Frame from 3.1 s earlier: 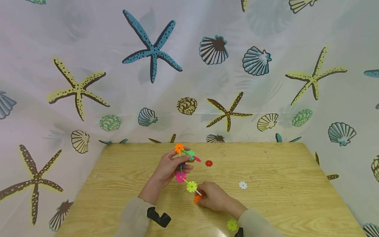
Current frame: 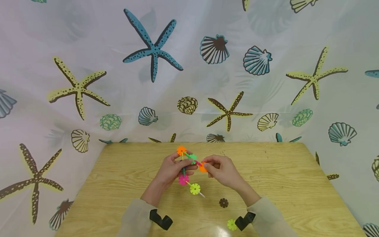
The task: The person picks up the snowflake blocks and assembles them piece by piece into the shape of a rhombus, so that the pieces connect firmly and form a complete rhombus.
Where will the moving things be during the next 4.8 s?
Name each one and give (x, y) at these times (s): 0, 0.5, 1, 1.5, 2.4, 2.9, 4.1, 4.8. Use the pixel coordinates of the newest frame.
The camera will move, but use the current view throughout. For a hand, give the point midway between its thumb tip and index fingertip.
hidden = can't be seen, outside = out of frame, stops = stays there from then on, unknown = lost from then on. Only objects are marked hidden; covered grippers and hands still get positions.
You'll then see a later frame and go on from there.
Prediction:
orange snowflake block: (203, 167) (202, 167) (203, 167) (202, 167) (202, 166) (202, 164) (200, 161) (199, 159)
brown snowflake block: (223, 203) (223, 203) (223, 203) (223, 203) (223, 203) (223, 203) (223, 201) (216, 176)
right hand: (192, 160) (191, 159) (192, 159) (191, 159) (192, 158) (199, 170) (207, 193) (204, 172)

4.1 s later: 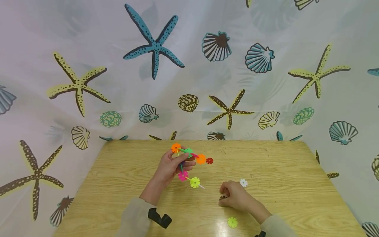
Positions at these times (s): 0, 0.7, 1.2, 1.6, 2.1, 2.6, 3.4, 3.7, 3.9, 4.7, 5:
multicolored snowflake block assembly: (181, 167) (183, 166) (185, 167) (186, 168) (186, 169) (186, 170) (188, 172) (190, 173) (190, 172) (193, 178) (192, 182)
brown snowflake block: (223, 199) (217, 175) (209, 162) (208, 161) (208, 162) (208, 162) hidden hidden hidden hidden (209, 165)
left hand: (179, 148) (178, 149) (179, 150) (184, 149) (185, 150) (185, 152) (187, 154) (188, 155) (189, 154) (187, 157) (191, 161)
right hand: (207, 191) (204, 170) (198, 160) (196, 159) (196, 159) (195, 157) (194, 158) (195, 158) (195, 156) (195, 158) (193, 159)

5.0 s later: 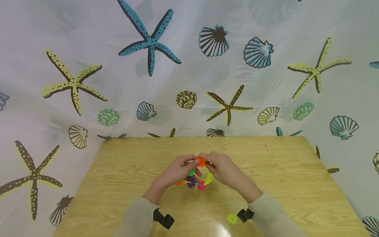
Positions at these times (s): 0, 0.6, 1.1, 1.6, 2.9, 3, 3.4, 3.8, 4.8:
multicolored snowflake block assembly: (191, 180) (195, 181) (196, 182) (199, 181) (195, 175) (195, 175) (194, 179) (194, 181) (198, 184)
orange snowflake block: (201, 162) (200, 159) (201, 160) (200, 160) (190, 155) (190, 155) (190, 158) (191, 160) (197, 163)
brown snowflake block: (207, 163) (207, 159) (207, 160) (206, 156) (194, 149) (193, 149) (193, 152) (195, 154) (202, 158)
yellow snowflake block: (232, 219) (232, 219) (232, 219) (232, 219) (231, 217) (231, 216) (230, 213) (229, 186) (217, 156)
left hand: (190, 159) (189, 157) (190, 158) (190, 155) (183, 149) (183, 149) (182, 152) (184, 153) (190, 155)
right hand: (192, 157) (195, 156) (194, 157) (198, 153) (216, 208) (216, 208) (216, 203) (214, 176) (205, 149)

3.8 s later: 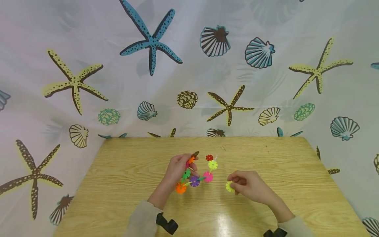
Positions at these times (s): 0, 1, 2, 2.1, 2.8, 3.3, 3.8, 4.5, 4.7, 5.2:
multicolored snowflake block assembly: (195, 181) (199, 185) (201, 185) (201, 185) (204, 192) (201, 191) stops
orange snowflake block: (192, 160) (197, 163) (198, 165) (198, 166) (197, 171) (194, 172) (194, 171) stops
brown snowflake block: (195, 154) (202, 158) (203, 160) (202, 160) (200, 164) (198, 166) (197, 165) (195, 163) stops
yellow snowflake block: (230, 186) (218, 156) (208, 156) (208, 157) (206, 164) (203, 161) (203, 160) stops
left hand: (184, 153) (191, 155) (191, 156) (191, 156) (195, 158) (190, 159) (188, 158) stops
right hand: (215, 177) (205, 149) (197, 150) (196, 150) (194, 155) (213, 148) (223, 156) (225, 165) (225, 168) (226, 173)

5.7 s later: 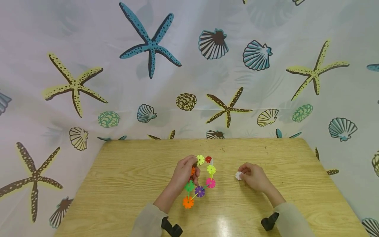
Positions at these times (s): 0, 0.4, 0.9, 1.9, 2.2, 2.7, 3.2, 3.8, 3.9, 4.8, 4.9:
white snowflake block: (239, 176) (232, 162) (219, 155) (210, 156) (209, 157) (208, 158) (207, 158) (203, 158) stops
right hand: (225, 167) (218, 156) (207, 150) (198, 151) (197, 151) (196, 152) (194, 153) (191, 153) (191, 152) (198, 152) (198, 153)

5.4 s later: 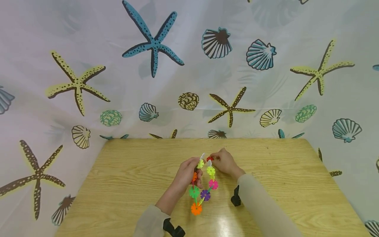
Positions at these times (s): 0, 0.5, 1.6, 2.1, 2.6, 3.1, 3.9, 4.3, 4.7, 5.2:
red snowflake block: (210, 159) (212, 159) (211, 151) (210, 150) (208, 152) (206, 154) (205, 151) stops
right hand: (200, 155) (201, 154) (199, 145) (198, 143) (196, 144) (194, 147) (199, 155) (197, 155) (196, 152) (196, 150)

